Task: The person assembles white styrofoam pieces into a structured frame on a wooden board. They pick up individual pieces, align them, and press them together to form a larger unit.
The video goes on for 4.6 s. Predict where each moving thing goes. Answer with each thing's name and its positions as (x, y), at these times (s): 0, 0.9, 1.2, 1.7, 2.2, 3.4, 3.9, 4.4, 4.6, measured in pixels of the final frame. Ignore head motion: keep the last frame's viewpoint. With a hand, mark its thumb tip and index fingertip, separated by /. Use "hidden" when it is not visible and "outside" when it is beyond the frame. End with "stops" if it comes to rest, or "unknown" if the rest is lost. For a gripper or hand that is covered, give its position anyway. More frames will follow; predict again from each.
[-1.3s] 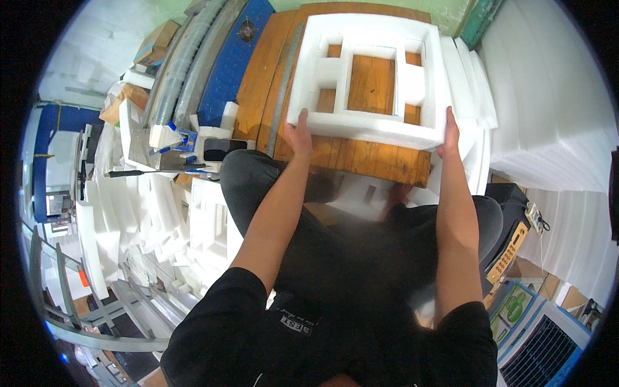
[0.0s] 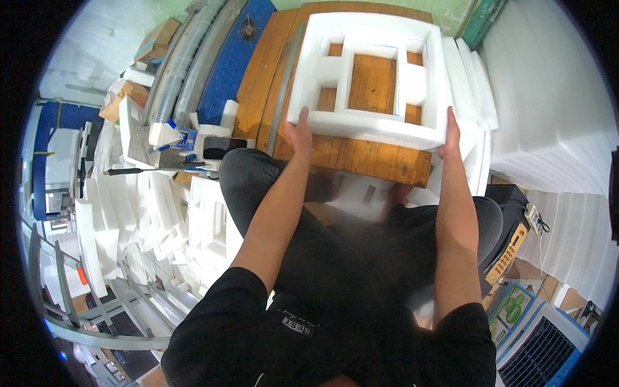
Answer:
white foam frame: (372, 81) (372, 80) (371, 81) (371, 83) (371, 81) (374, 86) (359, 56) (385, 57) (381, 64)
left hand: (304, 108)/(299, 105) (305, 107)/(299, 105) (306, 107)/(299, 106) (310, 106)/(300, 107) (313, 106)/(300, 105) (317, 105)/(307, 105) (323, 15)/(311, 17) (338, 32)/outside (293, 35)/(338, 2)
right hand: (449, 107)/(437, 110) (449, 106)/(437, 110) (445, 105)/(436, 109) (447, 107)/(438, 106) (449, 106)/(441, 106) (431, 125)/(447, 115) (422, 122)/(410, 125) (383, 132)/(370, 154) (339, 151)/(345, 160)

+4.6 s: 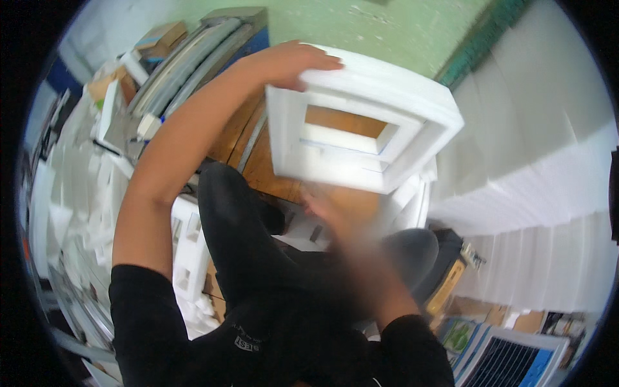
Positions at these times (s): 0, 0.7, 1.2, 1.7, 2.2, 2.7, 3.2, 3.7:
white foam frame: (356, 118) (352, 120) (343, 130) (348, 130) (357, 132) (348, 124) (343, 116) (348, 111)
left hand: (298, 80)/(339, 65) (327, 68)/(329, 51) (322, 58)/(321, 43) (331, 62)/(329, 42) unknown
right hand: (301, 187)/(302, 198) (419, 89)/(437, 91) (422, 104)/(439, 90) (433, 95)/(442, 89) (436, 94)/(442, 87) (492, 126)/(489, 117) (404, 149)/(414, 156) (399, 146)/(407, 155)

